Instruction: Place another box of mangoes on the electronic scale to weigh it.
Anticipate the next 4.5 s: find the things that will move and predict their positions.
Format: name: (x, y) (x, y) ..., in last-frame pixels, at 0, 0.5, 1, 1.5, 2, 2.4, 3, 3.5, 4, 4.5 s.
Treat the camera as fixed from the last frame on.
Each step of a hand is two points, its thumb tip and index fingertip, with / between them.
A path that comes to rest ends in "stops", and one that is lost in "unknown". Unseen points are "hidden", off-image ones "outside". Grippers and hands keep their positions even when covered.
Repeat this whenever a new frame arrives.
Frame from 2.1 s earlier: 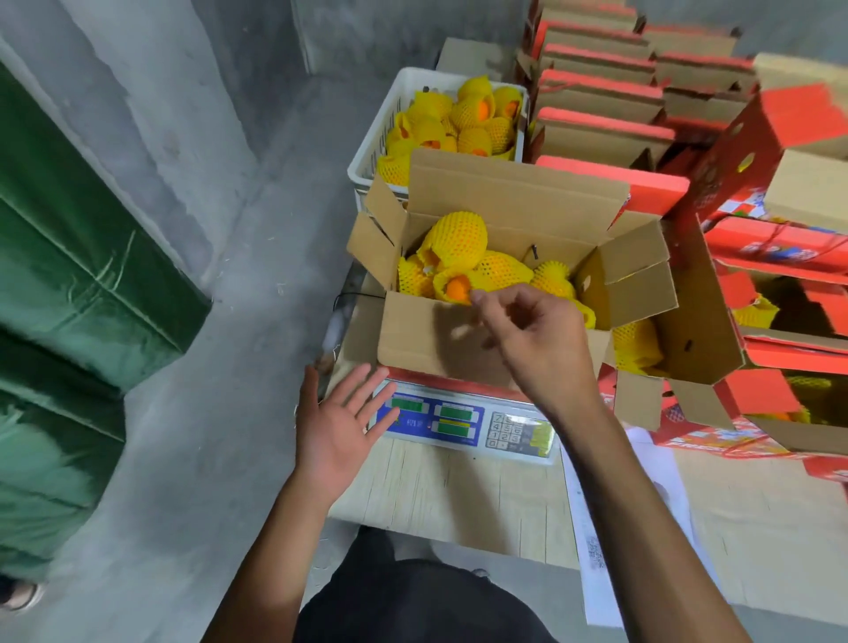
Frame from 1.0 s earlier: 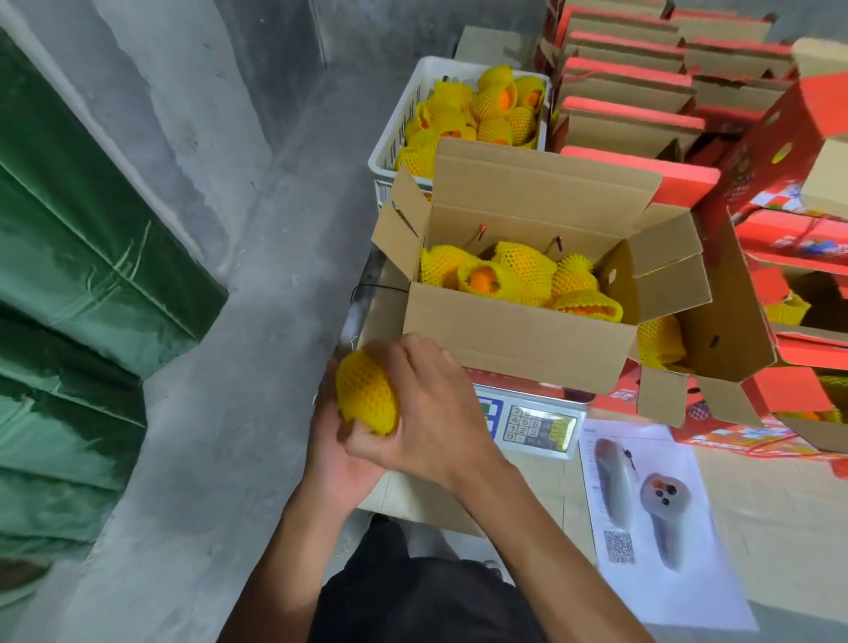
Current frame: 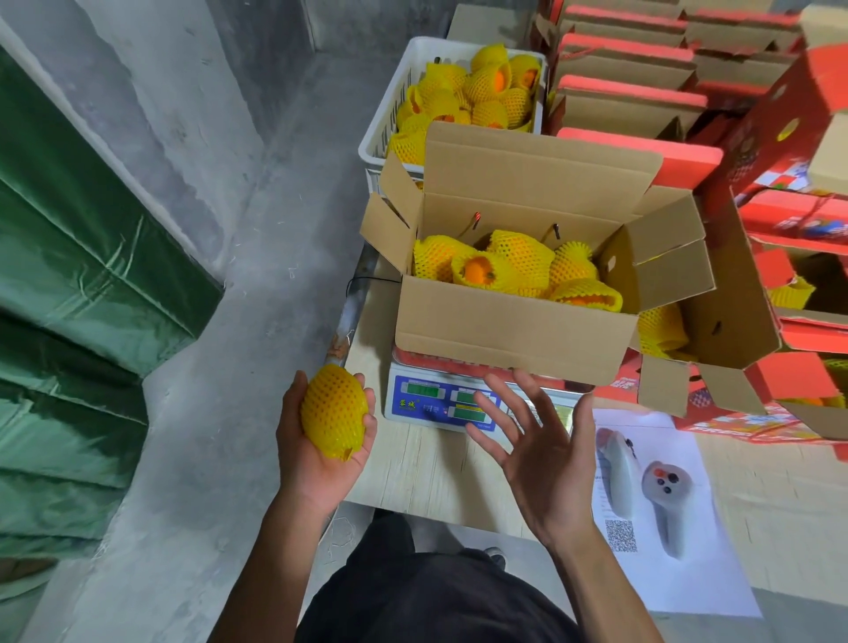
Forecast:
mango in yellow foam net: (334, 412) (349, 418) (369, 428) (356, 429) (334, 403) (292, 427) (295, 417) (319, 380) (322, 377) (331, 382)
mango in yellow foam net: (481, 270) (481, 270) (479, 261) (489, 247) (387, 395) (339, 435) (351, 421) (385, 384) (393, 388) (399, 396)
mango in yellow foam net: (584, 296) (584, 296) (584, 296) (584, 296) (584, 296) (584, 296) (584, 296) (584, 296) (564, 272) (577, 298)
left hand: (307, 373)/(353, 372) (326, 377)/(368, 379) (356, 384)/(386, 387) (336, 387)/(370, 387) (321, 392)/(355, 372) (271, 415)/(324, 394) (272, 405)/(333, 385) (301, 362)/(369, 352) (309, 355)/(376, 348) (312, 361)/(372, 354)
right hand: (576, 388)/(514, 375) (527, 361)/(508, 348) (450, 255)/(495, 245) (469, 232)/(497, 224) (385, 405)/(388, 357) (323, 463)/(336, 397) (319, 449)/(357, 375) (362, 399)/(397, 338) (535, 261)/(556, 254) (566, 292)/(578, 283)

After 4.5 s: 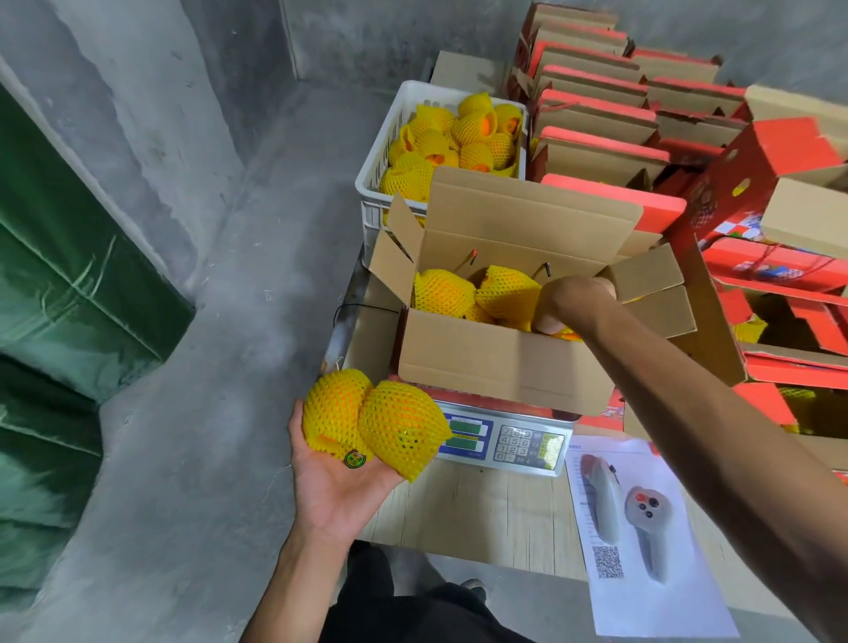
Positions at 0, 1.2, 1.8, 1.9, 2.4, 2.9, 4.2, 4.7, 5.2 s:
mango in yellow foam net: (338, 414) (328, 407) (381, 353) (392, 340) (419, 304) (402, 358) (320, 446) (323, 456) (355, 445)
mango in yellow foam net: (403, 427) (395, 416) (450, 367) (465, 360) (509, 328) (543, 298) (350, 496) (347, 516) (372, 500)
mango in yellow foam net: (567, 331) (460, 372) (523, 428) (536, 424) (588, 379) (616, 335) (584, 330) stops
left hand: (319, 393)/(375, 385) (316, 384)/(378, 375) (371, 333)/(438, 331) (380, 322)/(443, 313) (397, 290)/(447, 279) (377, 338)/(423, 326) (296, 432)/(364, 418) (306, 440)/(366, 436) (332, 429)/(381, 427)
right hand: (558, 326)/(568, 317) (482, 304)/(449, 317) (458, 397)/(462, 308) (468, 394)/(473, 304) (516, 344)/(520, 290) (555, 324)/(535, 262) (360, 434)/(358, 438) (331, 452)/(356, 466) (423, 362)/(427, 368)

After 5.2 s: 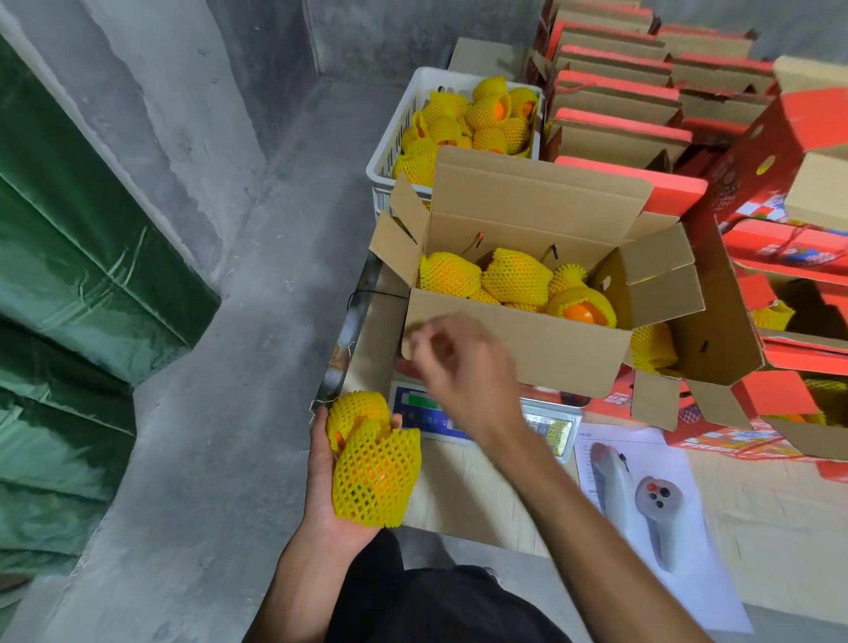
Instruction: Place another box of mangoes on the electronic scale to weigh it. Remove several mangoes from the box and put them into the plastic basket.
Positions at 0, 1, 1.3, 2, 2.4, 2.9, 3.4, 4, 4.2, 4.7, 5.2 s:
mango in yellow foam net: (358, 420) (352, 412) (348, 413) (492, 200) (527, 198) (502, 222) (435, 243) (427, 194) (427, 149) (432, 140) (449, 154)
mango in yellow foam net: (376, 475) (373, 463) (371, 460) (498, 278) (504, 296) stops
mango in yellow foam net: (517, 277) (509, 251) (511, 257) (547, 242) (574, 242) (569, 232) (498, 240) (489, 185) (484, 150) (488, 124) (490, 152)
left hand: (335, 403)/(384, 404) (334, 397)/(388, 401) (323, 397)/(380, 402) (523, 202)/(472, 168) (565, 194)/(512, 170) (525, 193)/(496, 204) (433, 210)/(440, 231) (420, 155)/(464, 174) (421, 105)/(439, 139) (458, 131)/(414, 126) (478, 164)/(436, 149)
right hand: (421, 338)/(426, 344) (487, 255)/(537, 234) (490, 261)/(540, 244) (514, 248)/(570, 234) (552, 254)/(604, 229) (545, 237)/(590, 229) (502, 219)/(518, 237) (486, 167)/(500, 177) (466, 146)/(495, 133) (473, 157)/(503, 145) (476, 165)/(499, 152)

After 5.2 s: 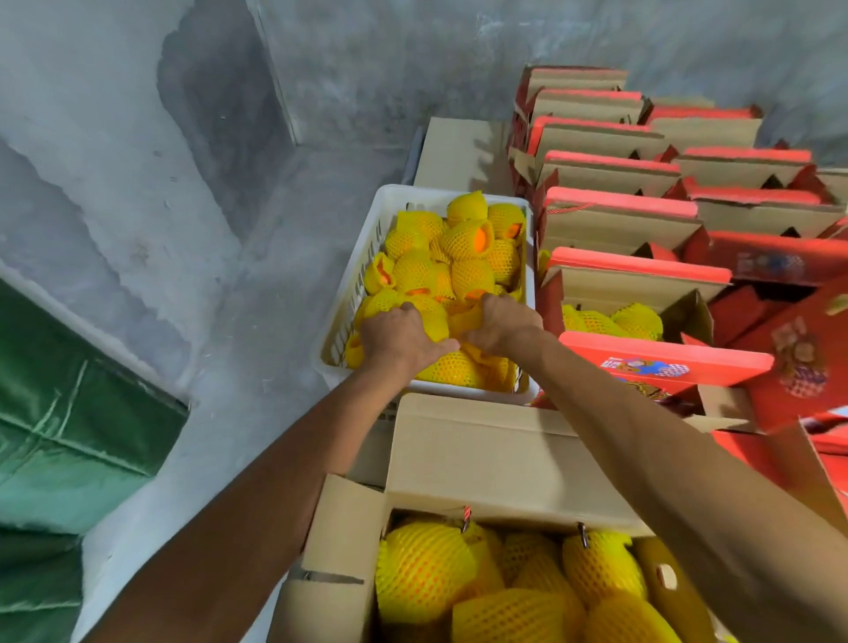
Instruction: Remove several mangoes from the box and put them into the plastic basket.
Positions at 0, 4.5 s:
open red cardboard mango box: (530, 570) outside
left hand: (457, 338)/(402, 313) outside
right hand: (455, 333)/(483, 306) outside

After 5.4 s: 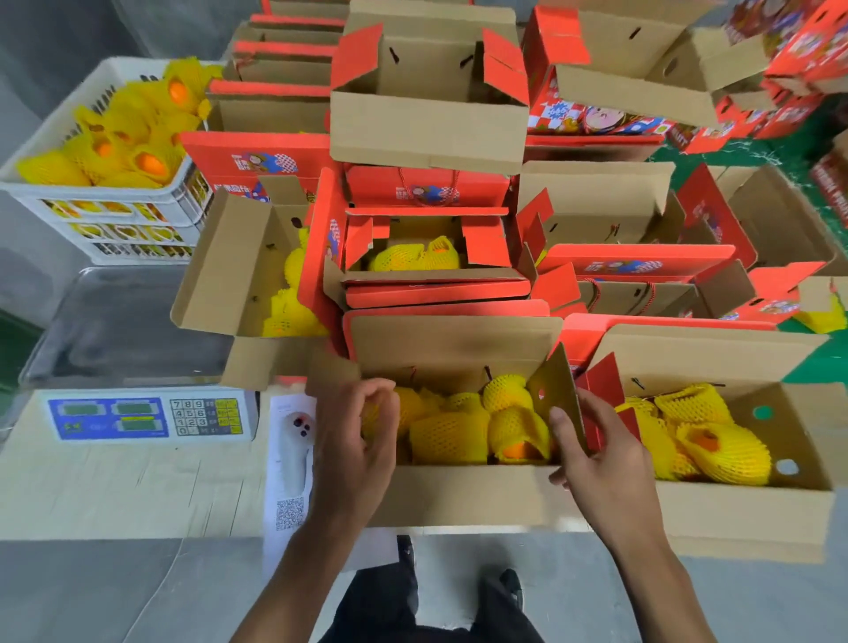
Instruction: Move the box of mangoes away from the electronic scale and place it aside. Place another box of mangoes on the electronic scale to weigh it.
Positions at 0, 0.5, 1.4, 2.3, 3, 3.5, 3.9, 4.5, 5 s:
open red cardboard mango box: (457, 424) (430, 415) stops
open red cardboard mango box: (702, 441) (702, 441) (706, 438) outside outside outside outside outside (60, 274)
left hand: (392, 397)/(391, 386) (723, 474)/(730, 456) (725, 485)/(699, 481) outside outside outside outside outside (25, 314)/(17, 325)
right hand: (558, 412)/(572, 389) (773, 428)/(776, 413) (734, 385)/(745, 380) outside outside outside outside outside (14, 169)/(49, 167)

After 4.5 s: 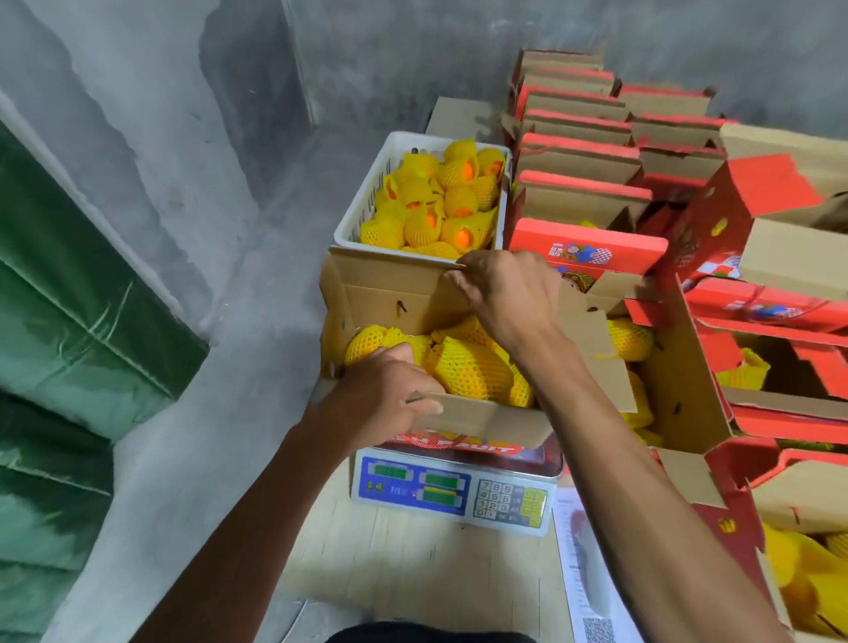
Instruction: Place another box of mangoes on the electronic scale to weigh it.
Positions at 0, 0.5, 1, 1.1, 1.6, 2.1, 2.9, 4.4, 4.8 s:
open red cardboard mango box: (441, 355) (486, 355) (476, 348) (477, 348) (467, 352) (475, 357) stops
mango in yellow foam net: (472, 370) (472, 370) (472, 370) (472, 370) (472, 370) (483, 361) (494, 371) (393, 420) (342, 458)
left hand: (442, 402)/(422, 414) (484, 400)/(471, 409) (482, 395)/(455, 397) (479, 393)/(460, 394) (415, 371)/(436, 376) (277, 416)/(350, 421) (246, 472)/(316, 455) (319, 437)/(358, 425) (345, 434)/(360, 421)
right hand: (449, 267)/(466, 263) (501, 264)/(513, 262) (495, 264)/(510, 258) (500, 264)/(517, 258) (507, 361)/(533, 343) (490, 370)/(545, 348) (481, 363)/(538, 352) (404, 434)/(436, 363) (340, 506)/(369, 415)

